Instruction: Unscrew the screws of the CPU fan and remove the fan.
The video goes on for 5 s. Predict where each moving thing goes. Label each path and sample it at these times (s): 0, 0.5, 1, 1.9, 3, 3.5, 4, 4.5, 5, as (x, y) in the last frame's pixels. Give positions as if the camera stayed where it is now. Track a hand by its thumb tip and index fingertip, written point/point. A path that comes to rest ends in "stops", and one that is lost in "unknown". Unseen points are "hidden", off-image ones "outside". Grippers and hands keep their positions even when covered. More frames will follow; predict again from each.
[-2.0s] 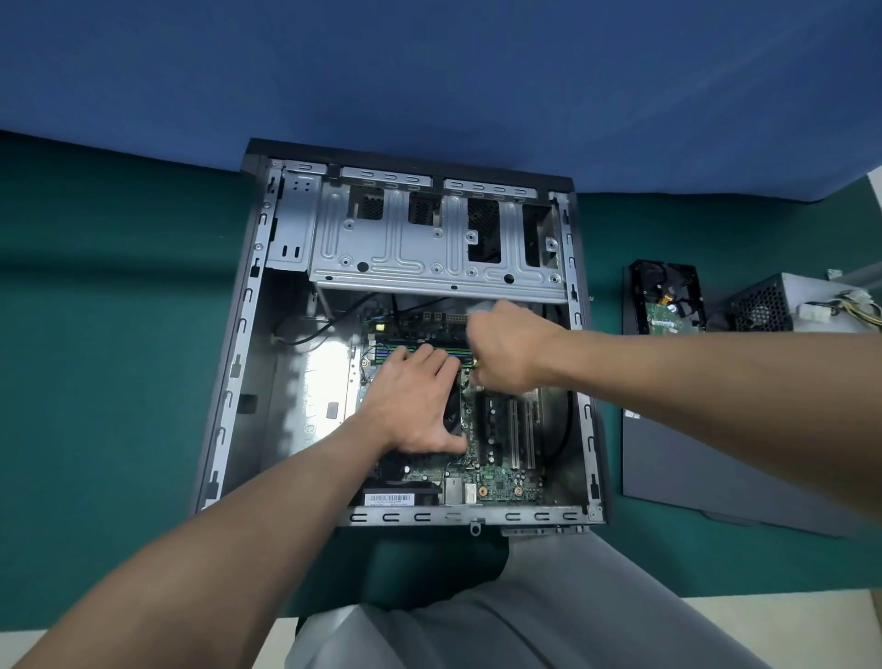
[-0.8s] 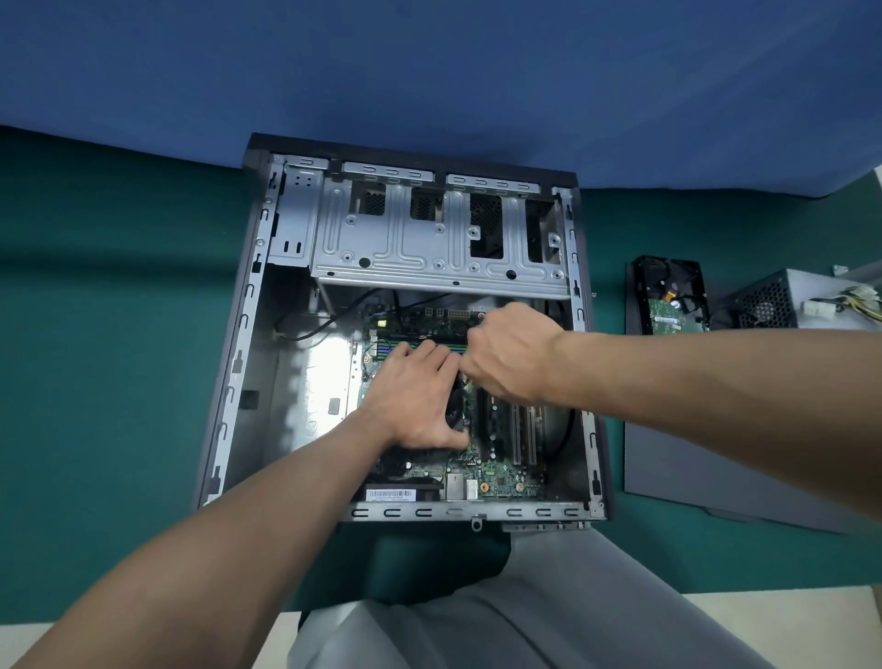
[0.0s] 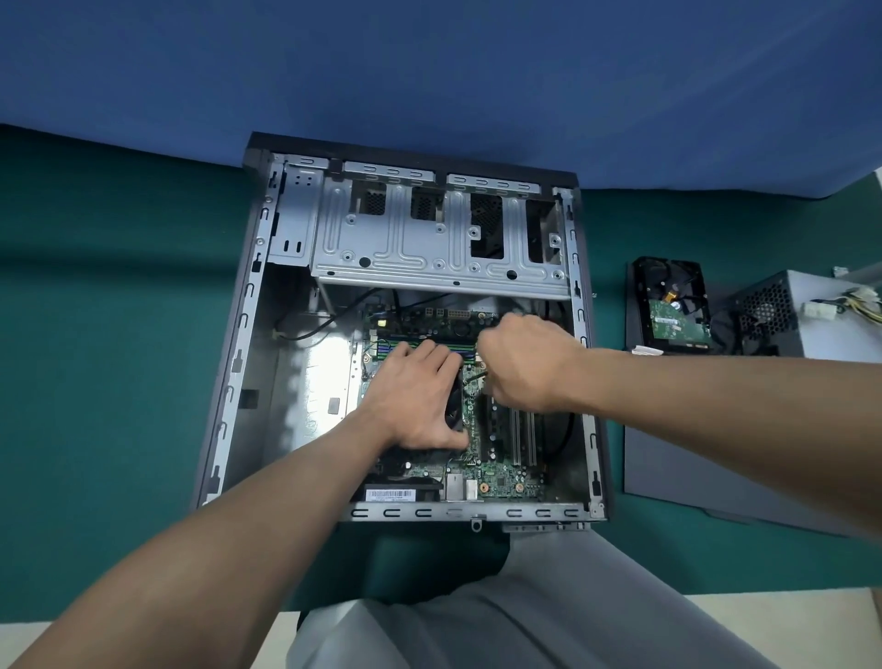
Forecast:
yellow-handled screwdriver: (487, 374) (488, 373) (489, 372) hidden (488, 373) (485, 375) (497, 368) (508, 361) (532, 406)
right hand: (486, 368)/(507, 367) (475, 378)/(498, 389) (498, 363)/(499, 376) (471, 348)/(492, 359) (493, 366)/(493, 380) (479, 361)/(502, 366) (481, 368)/(510, 374) (483, 354)/(501, 365) (517, 394)/(525, 401)

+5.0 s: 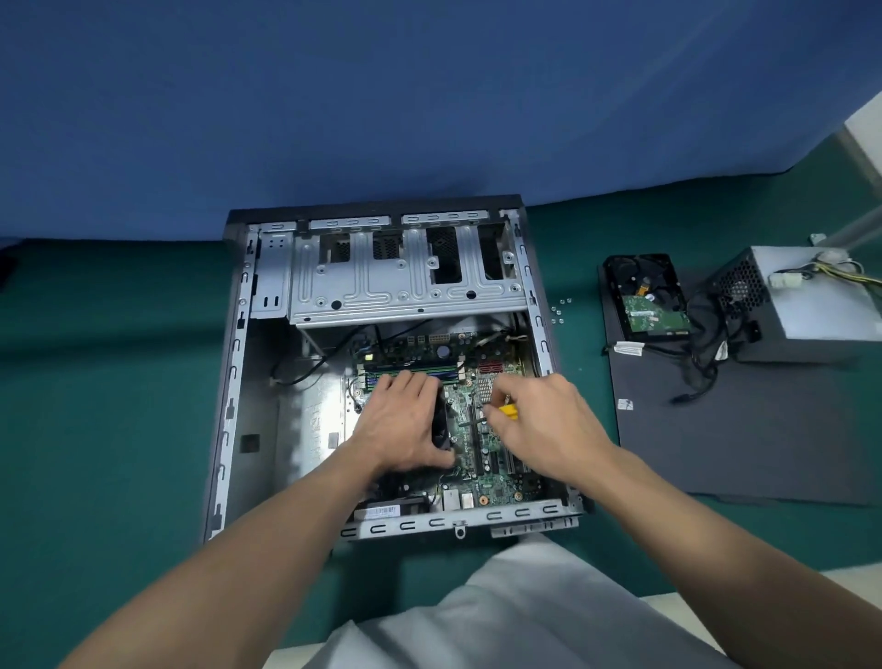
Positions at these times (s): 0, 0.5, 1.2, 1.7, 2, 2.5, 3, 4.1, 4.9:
yellow-handled screwdriver: (502, 412) (496, 418) (486, 422) (478, 426) (474, 429) (470, 432) (466, 434) (460, 417) hidden
left hand: (461, 455)/(436, 390) (458, 451)/(436, 372) (460, 451)/(438, 373) (460, 447)/(437, 371) (459, 452)/(439, 371) (443, 453)/(438, 367) (444, 455)/(439, 368) (443, 456)/(439, 372) (445, 448)/(440, 372)
right hand: (486, 403)/(494, 408) (479, 408)/(486, 413) (468, 411)/(484, 417) (464, 416)/(475, 418) (468, 415)/(482, 433) (449, 425)/(462, 419) (467, 423)/(472, 432) (436, 327)/(454, 391) (474, 332)/(441, 391)

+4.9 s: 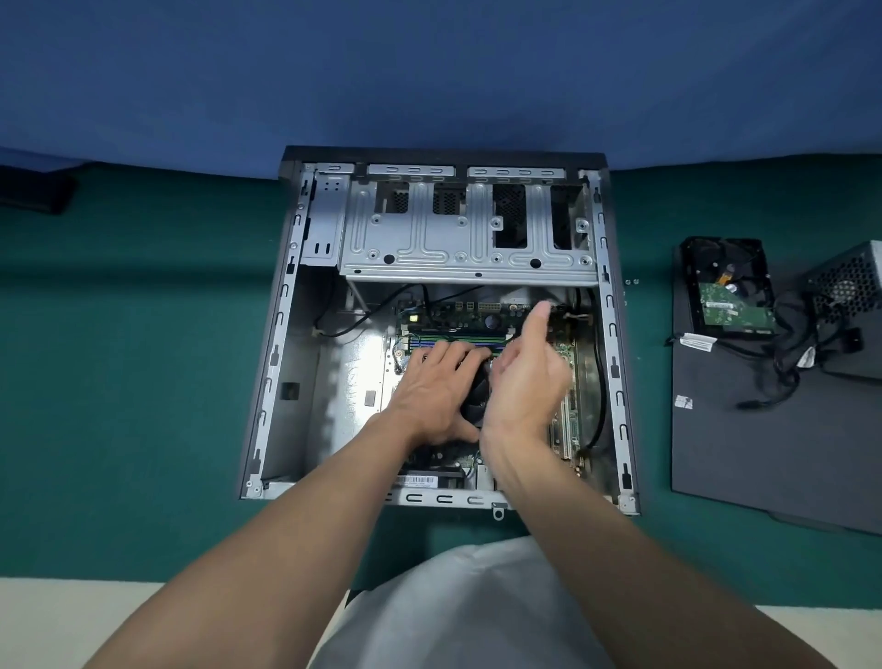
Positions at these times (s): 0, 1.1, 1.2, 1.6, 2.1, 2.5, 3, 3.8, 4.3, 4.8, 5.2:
yellow-handled screwdriver: hidden (528, 405) (519, 404) (507, 412) (516, 408) (522, 405) (523, 407) (525, 411) (527, 404) (519, 408) (512, 412)
right hand: (542, 305)/(497, 365) (525, 394)/(540, 415) (524, 385)/(535, 406) (501, 393)/(530, 396) (509, 388)/(516, 389) (522, 389)/(522, 404) (488, 383)/(514, 397) (527, 398)/(525, 415) (507, 386)/(521, 402) (489, 406)/(502, 404) (521, 397)/(524, 410)

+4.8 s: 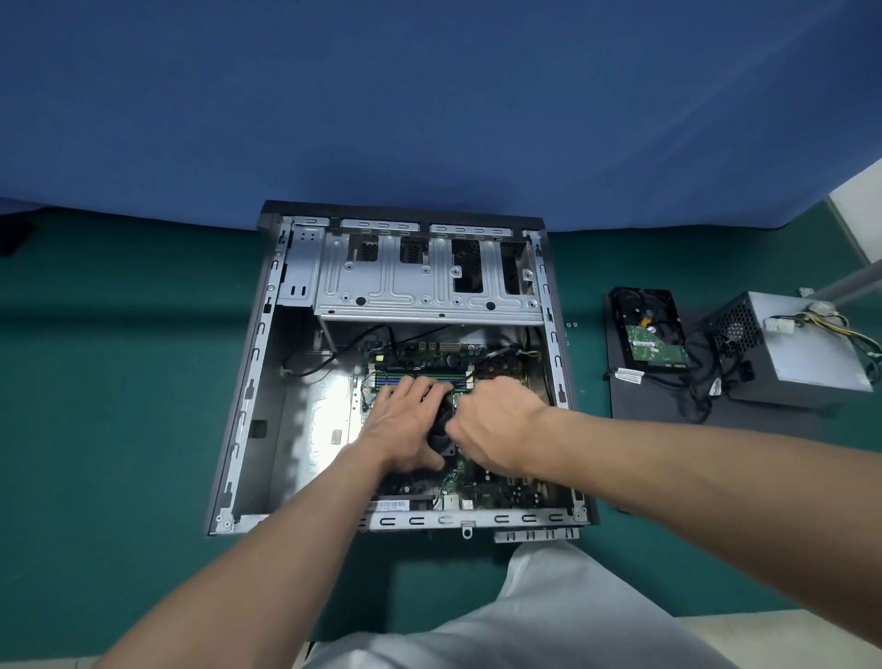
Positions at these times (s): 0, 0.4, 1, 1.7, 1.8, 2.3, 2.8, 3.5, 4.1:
right hand: (455, 431)/(467, 429) (483, 423)/(487, 433) (487, 430)/(486, 443) (486, 426)/(491, 437) (472, 430)/(490, 439) (487, 427)/(485, 444) (454, 405)/(472, 412) (451, 422)/(461, 414) (465, 425)/(477, 428)

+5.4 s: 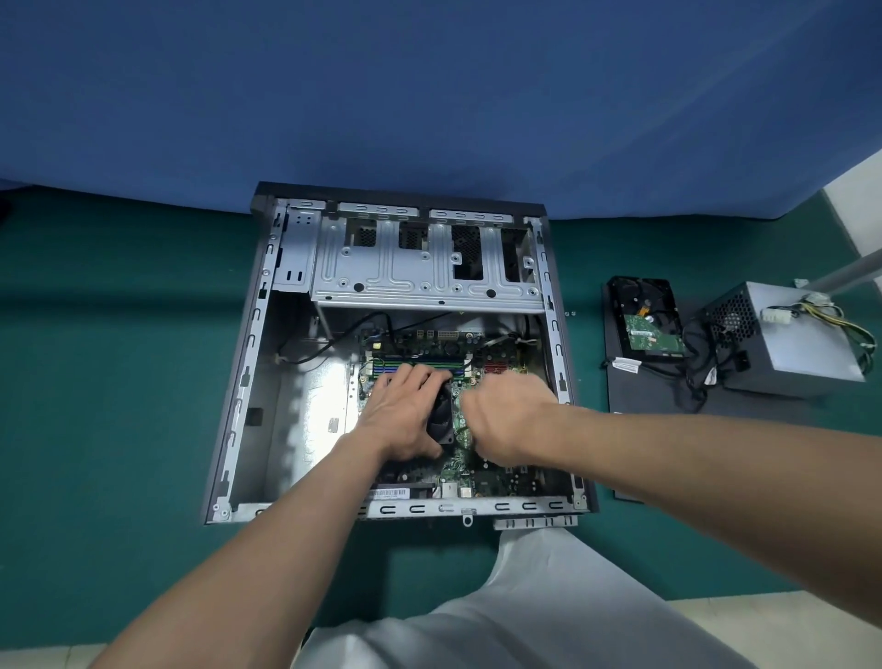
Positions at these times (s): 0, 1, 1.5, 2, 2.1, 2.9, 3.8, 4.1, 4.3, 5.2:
right hand: (476, 416)/(488, 424) (458, 407)/(455, 399) (476, 418)/(495, 423) (489, 424)/(488, 439) (482, 418)/(483, 428) (482, 423)/(489, 428) (481, 417)/(501, 427) (466, 424)/(477, 436) (464, 391)/(480, 408) (482, 411)/(486, 423)

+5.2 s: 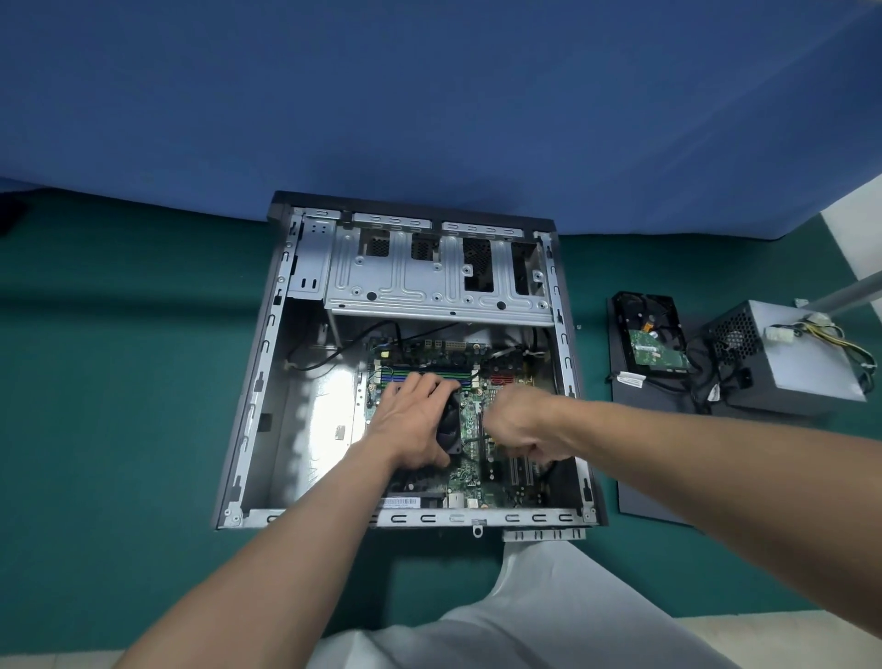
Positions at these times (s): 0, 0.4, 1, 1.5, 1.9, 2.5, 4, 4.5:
yellow-handled screwdriver: (488, 437) (495, 411) (507, 370) (455, 363) (434, 364) hidden hidden (390, 366)
left hand: (453, 458)/(457, 375) (453, 457)/(457, 377) (473, 448)/(458, 400) (484, 456)/(460, 430) (479, 456)/(454, 431) (478, 461)/(456, 434) unknown
right hand: (492, 421)/(495, 433) (459, 438)/(492, 436) (498, 374)/(512, 372) (427, 359)/(443, 371) (408, 365)/(423, 373) (377, 358)/(419, 371) (374, 360)/(403, 369) (381, 359)/(393, 370)

